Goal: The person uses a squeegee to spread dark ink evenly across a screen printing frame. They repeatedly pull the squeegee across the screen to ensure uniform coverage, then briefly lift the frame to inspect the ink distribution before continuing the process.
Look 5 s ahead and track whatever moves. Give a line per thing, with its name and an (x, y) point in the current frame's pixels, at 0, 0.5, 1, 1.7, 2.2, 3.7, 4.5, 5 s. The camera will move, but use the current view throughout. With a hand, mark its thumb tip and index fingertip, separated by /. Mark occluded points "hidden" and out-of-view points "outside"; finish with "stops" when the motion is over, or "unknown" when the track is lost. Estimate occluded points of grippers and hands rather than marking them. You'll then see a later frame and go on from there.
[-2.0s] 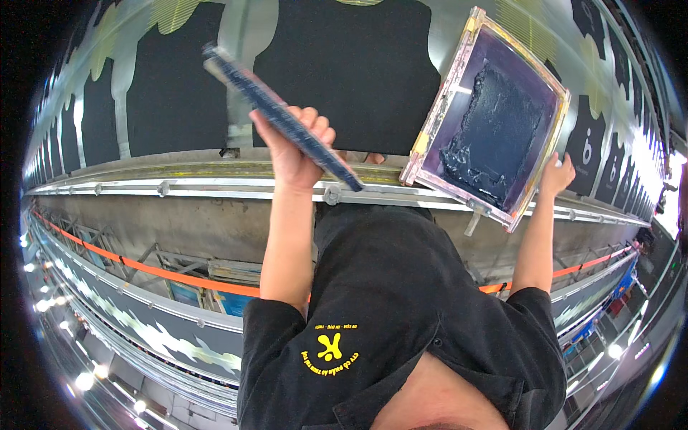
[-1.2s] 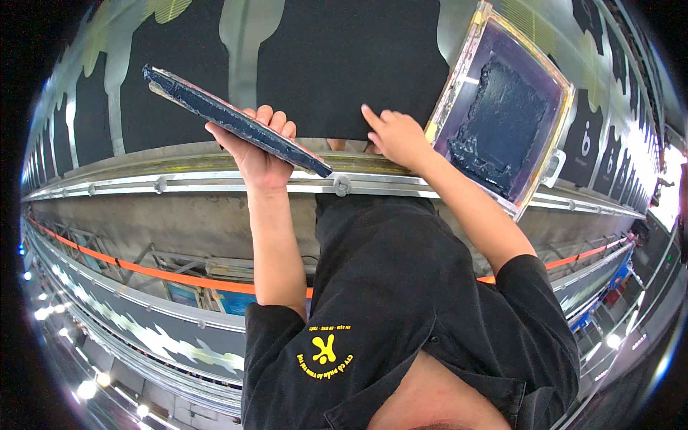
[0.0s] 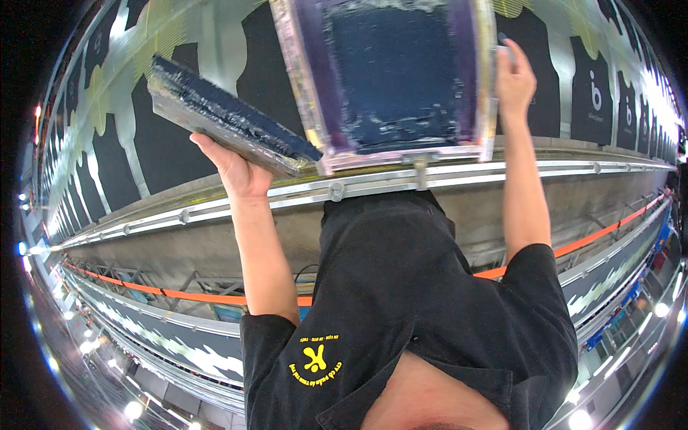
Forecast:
screen printing frame with purple mesh: (389, 67) (319, 80) (319, 78) (294, 64) (294, 64) (209, 104) (173, 134) (171, 136)
ink-stained squeegee: (231, 120) (302, 83) (318, 20) (324, 26) (334, 129) (242, 155) (158, 87) (170, 119)
left hand: (189, 138)/(221, 108) (290, 109)/(281, 96) (308, 28)/(309, 15) (313, 38)/(307, 29) (316, 148)/(324, 125) (233, 175)/(235, 149) (151, 102)/(155, 89) (165, 128)/(167, 116)
right hand: (501, 50)/(507, 42) (417, 51)/(426, 43) (410, 56)/(426, 50) (341, 32)/(356, 21) (360, 129)/(372, 108) (322, 46)/(327, 40) (219, 99)/(232, 87) (181, 121)/(176, 108)

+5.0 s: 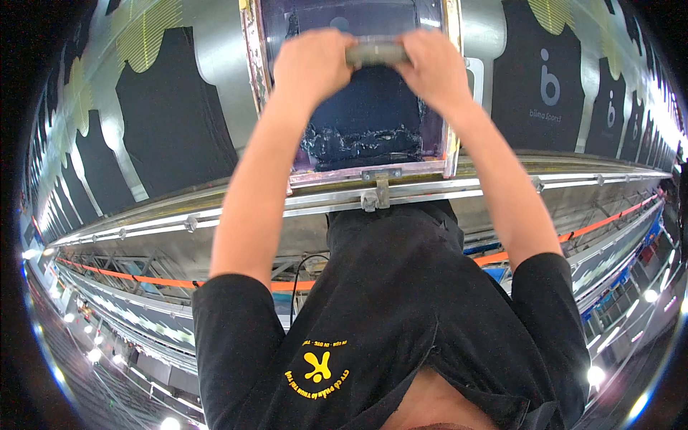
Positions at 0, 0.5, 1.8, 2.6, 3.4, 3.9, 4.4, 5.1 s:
screen printing frame with purple mesh: (358, 77) (357, 67) (189, 107) (146, 134) (146, 134) (182, 109) (156, 128) (104, 160)
ink-stained squeegee: (368, 53) (370, 56) (221, 164) (156, 67) (176, 183) (143, 80) (183, 187) (122, 199)
left hand: (351, 63)/(353, 46) (348, 73)/(347, 60) (212, 184)/(212, 159) (146, 83)/(150, 67) (173, 189)/(175, 172) (136, 98)/(139, 81) (179, 201)/(174, 182) (119, 212)/(118, 197)
right hand: (396, 64)/(398, 44) (479, 55)/(484, 48) (297, 48)/(302, 45) (216, 74)/(235, 60) (188, 182)/(187, 165) (243, 70)/(254, 61) (223, 65)/(240, 54) (130, 132)/(136, 122)

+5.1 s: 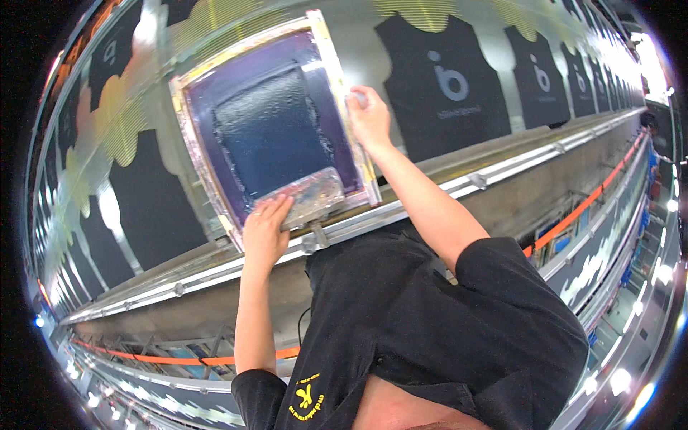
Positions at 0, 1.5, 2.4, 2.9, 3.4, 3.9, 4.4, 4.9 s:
screen printing frame with purple mesh: (274, 131) (269, 139) (269, 134) (167, 186) (167, 193) (145, 205) (145, 205) (170, 190)
ink-stained squeegee: (300, 199) (290, 178) (295, 203) (189, 237) (152, 197) (141, 156) (170, 242) (144, 169)
left hand: (282, 224)/(293, 195) (278, 190)/(282, 178) (283, 221)/(289, 196) (183, 251)/(183, 232) (146, 210)/(147, 193) (141, 164)/(142, 152) (167, 251)/(168, 237) (141, 182)/(142, 169)
right hand: (357, 97)/(363, 90) (331, 148)/(340, 135) (359, 79)/(363, 73) (219, 144)/(224, 136) (203, 166)/(211, 155) (143, 159)/(146, 145) (187, 249)/(177, 238) (208, 156)/(215, 148)

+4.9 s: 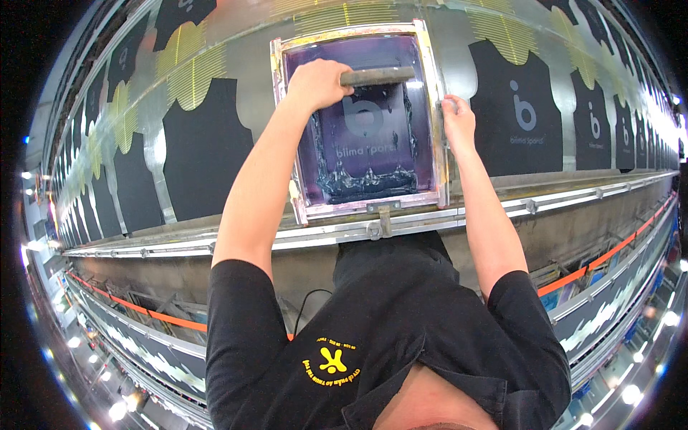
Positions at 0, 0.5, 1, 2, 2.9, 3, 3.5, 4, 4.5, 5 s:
screen printing frame with purple mesh: (362, 121) (362, 114) (297, 125) (223, 153) (207, 157) (207, 157) (230, 145) (213, 148) (158, 165) (152, 173)
ink-stained squeegee: (363, 77) (370, 169) (311, 189) (210, 112) (217, 210) (215, 203) (201, 114) (221, 206) (164, 205) (138, 187)
left hand: (351, 91)/(351, 78) (349, 183)/(364, 159) (298, 209)/(309, 182) (198, 125)/(205, 112) (211, 210)/(216, 199) (211, 209)/(217, 198) (191, 127)/(197, 112) (214, 219)/(215, 200) (160, 216)/(160, 201) (133, 195)/(136, 185)
right hand: (443, 101)/(444, 98) (445, 96)/(446, 92) (395, 87)/(397, 83) (276, 129)/(288, 122) (230, 208)/(227, 197) (222, 206)/(224, 195) (279, 119)/(287, 115) (269, 113)/(277, 104) (184, 144)/(189, 139) (170, 161)/(175, 154)

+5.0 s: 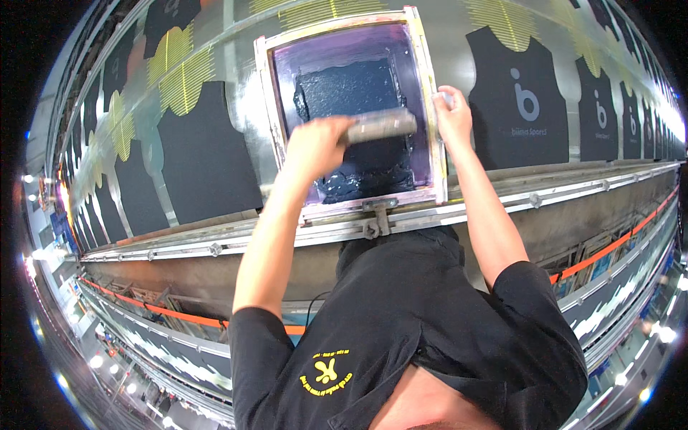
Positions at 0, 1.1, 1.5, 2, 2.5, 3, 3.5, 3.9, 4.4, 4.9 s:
screen printing frame with purple mesh: (351, 115) (354, 117) (358, 119) (356, 109) (308, 128) (243, 147) (250, 149) (236, 152) stops
ink-stained squeegee: (363, 128) (366, 173) (362, 101) (360, 131) (323, 192) (251, 202) (241, 102) (241, 101) (250, 200) (258, 202)
left hand: (342, 143)/(351, 124) (349, 188)/(356, 166) (345, 114)/(339, 106) (337, 148)/(355, 124) (311, 206)/(321, 180) (236, 219)/(245, 198) (230, 114)/(237, 99) (234, 112)/(232, 104) (244, 213)/(249, 192) (247, 215)/(252, 193)
right hand: (435, 98)/(441, 91) (394, 191)/(392, 170) (441, 98)/(446, 91) (448, 91)/(449, 87) (406, 78)/(407, 76) (300, 122)/(308, 114) (311, 123)/(323, 115) (251, 107)/(258, 95) (263, 194)/(267, 181) (269, 159)/(259, 153)

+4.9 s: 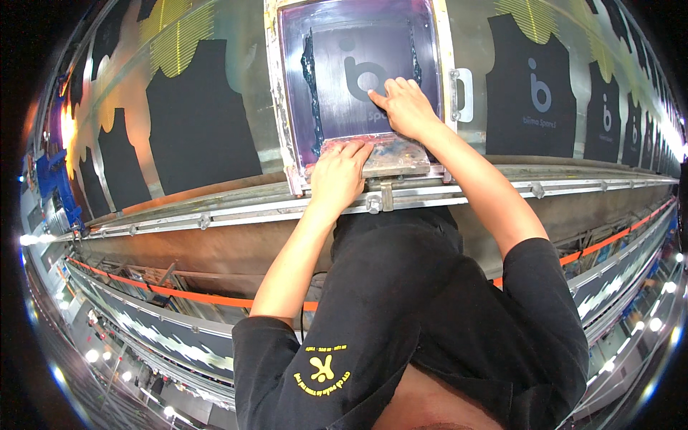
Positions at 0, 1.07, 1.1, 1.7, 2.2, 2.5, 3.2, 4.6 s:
screen printing frame with purple mesh: (363, 84) (365, 88) (364, 88) (364, 76) (335, 86) (220, 114) (181, 127) (381, 228)
ink-stained squeegee: (376, 157) (371, 143) (369, 135) (371, 73) (354, 160) (249, 177) (159, 116) (238, 225)
left hand: (354, 174)/(368, 145) (357, 151)/(372, 132) (356, 142)/(372, 125) (343, 86)/(364, 61) (336, 186)/(350, 153) (239, 196)/(244, 168) (149, 132)/(154, 110) (197, 195)/(252, 195)
right hand: (389, 104)/(373, 95) (456, 76)/(464, 72) (453, 74)/(459, 71) (464, 69)/(466, 62) (457, 47)/(456, 41) (321, 66)/(328, 58) (248, 97)/(258, 85) (426, 341)/(429, 332)

